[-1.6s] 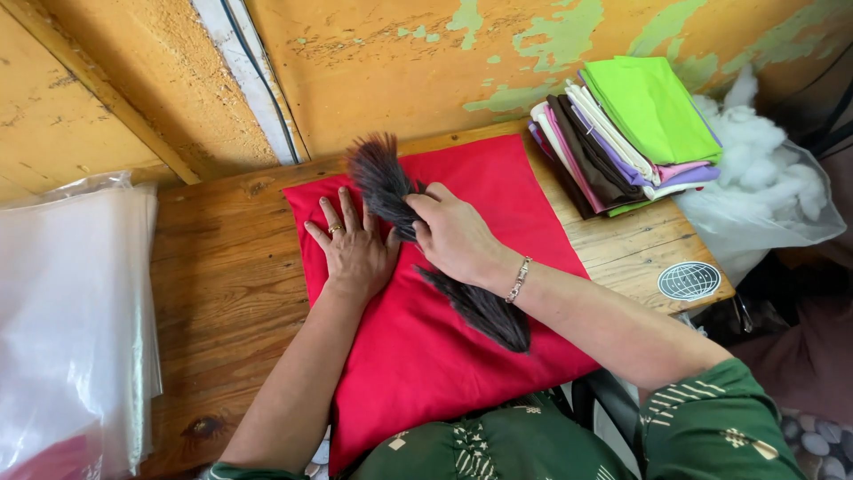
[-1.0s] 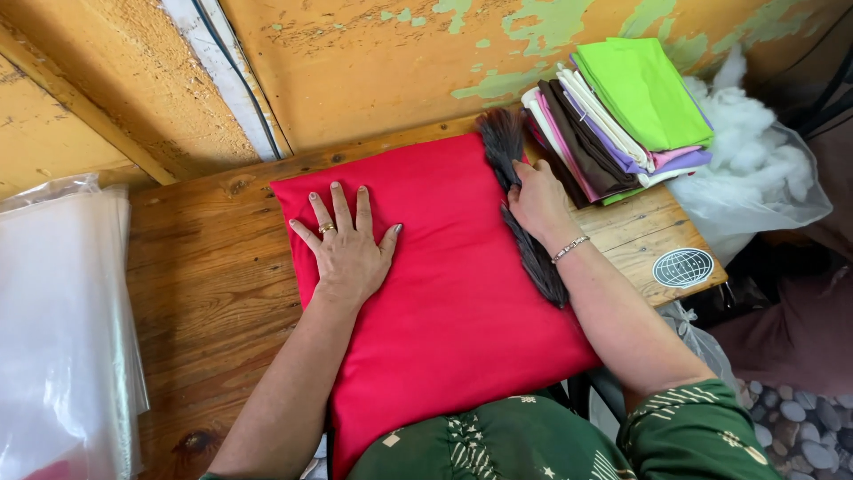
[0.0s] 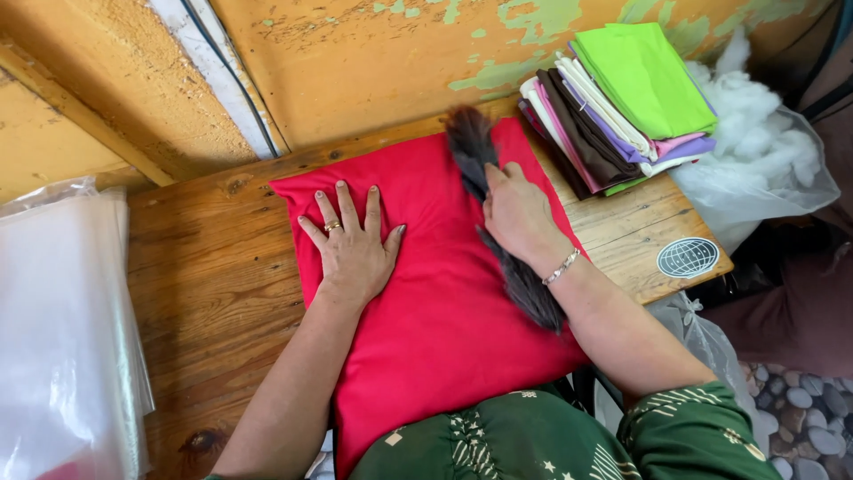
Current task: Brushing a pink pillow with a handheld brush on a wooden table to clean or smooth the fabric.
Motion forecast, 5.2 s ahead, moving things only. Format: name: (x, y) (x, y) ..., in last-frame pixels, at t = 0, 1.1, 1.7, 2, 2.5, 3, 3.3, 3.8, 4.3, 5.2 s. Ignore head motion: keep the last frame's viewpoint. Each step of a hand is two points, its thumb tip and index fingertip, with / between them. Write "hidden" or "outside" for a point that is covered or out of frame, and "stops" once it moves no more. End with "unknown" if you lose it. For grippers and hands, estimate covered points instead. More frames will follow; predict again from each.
pink-red square pillow: (429, 280) (440, 280) (447, 282) (455, 286) (445, 276) (440, 267) (447, 271) (434, 269) (438, 272) (408, 252)
dark feather brush: (501, 224) (486, 229) (503, 222) (507, 146) (556, 214) (464, 252) (556, 204) (479, 252) (458, 296) (537, 247)
left hand: (401, 229)/(373, 189) (407, 236)/(395, 197) (411, 236)/(394, 197) (411, 239)/(393, 201) (406, 235)/(389, 191) (462, 289)/(411, 200) (465, 296)/(437, 221) (441, 304)/(410, 259) (446, 287)/(424, 226) (425, 341)/(411, 254)
right hand: (489, 200)/(487, 169) (480, 213)/(473, 185) (485, 191)/(477, 162) (499, 128)/(494, 100) (546, 195)/(543, 170) (449, 241)/(439, 222) (543, 182)/(542, 165) (473, 240)/(456, 216) (447, 284)/(428, 258) (525, 225)/(534, 181)

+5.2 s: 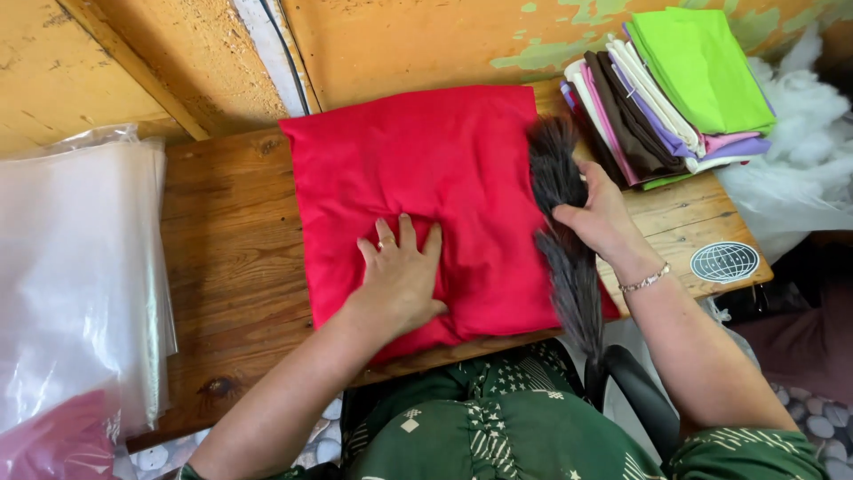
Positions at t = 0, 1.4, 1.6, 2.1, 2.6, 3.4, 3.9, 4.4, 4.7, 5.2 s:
pink-red square pillow: (433, 224) (494, 252) (493, 252) (462, 235) (456, 226) (462, 222) (471, 221) (447, 225) (490, 245) (481, 234)
dark feather brush: (565, 233) (591, 215) (601, 211) (499, 239) (550, 175) (572, 173) (552, 197) (585, 199) (550, 260) (582, 242)
left hand: (441, 315)/(435, 227) (482, 263)/(465, 206) (438, 206)/(385, 166) (378, 192)/(335, 129) (465, 227)/(441, 177) (474, 238)/(419, 161) (464, 222)/(427, 169) (454, 216)/(399, 193) (497, 288)/(472, 246) (467, 219)/(446, 181)
right hand: (555, 209)/(570, 165) (576, 186)/(566, 174) (589, 175)/(581, 157) (483, 220)/(480, 187) (541, 148)/(539, 130) (560, 137)/(563, 119) (542, 173)/(539, 157) (573, 176)/(573, 144) (533, 234)/(524, 208) (575, 216)/(572, 189)

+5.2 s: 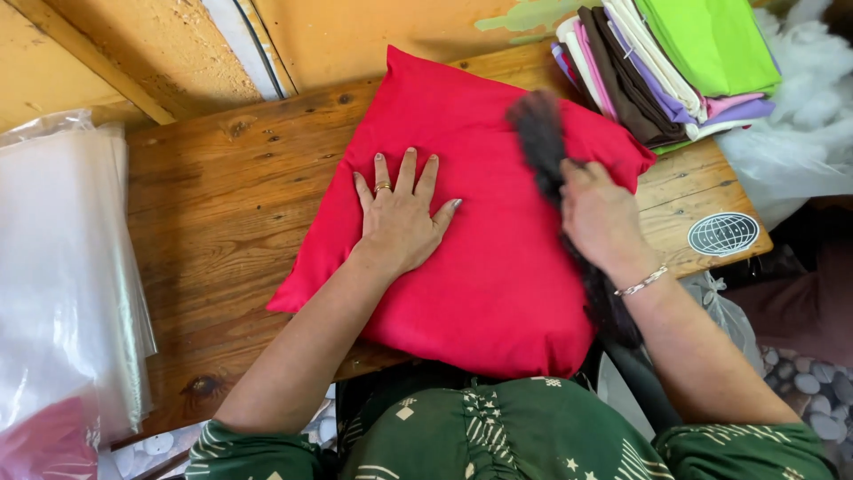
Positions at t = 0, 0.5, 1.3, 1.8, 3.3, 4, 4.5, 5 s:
pink-red square pillow: (469, 216) (450, 233) (430, 227) (439, 226) (438, 237) (436, 220) (446, 228) (479, 211)
dark feather brush: (576, 220) (574, 196) (546, 185) (477, 267) (605, 166) stops
left hand: (454, 201)/(431, 160) (424, 205)/(411, 200) (453, 238)/(429, 186) (449, 237)/(441, 185) (436, 253)/(428, 185) (401, 266)/(366, 207) (339, 223)/(356, 217) (450, 231)/(416, 177)
right hand: (568, 192)/(565, 164) (551, 189)/(555, 170) (533, 156)/(536, 121) (458, 243)/(435, 193) (521, 186)/(525, 167) (515, 223)/(522, 170) (542, 179)/(539, 167) (473, 224)/(462, 172)

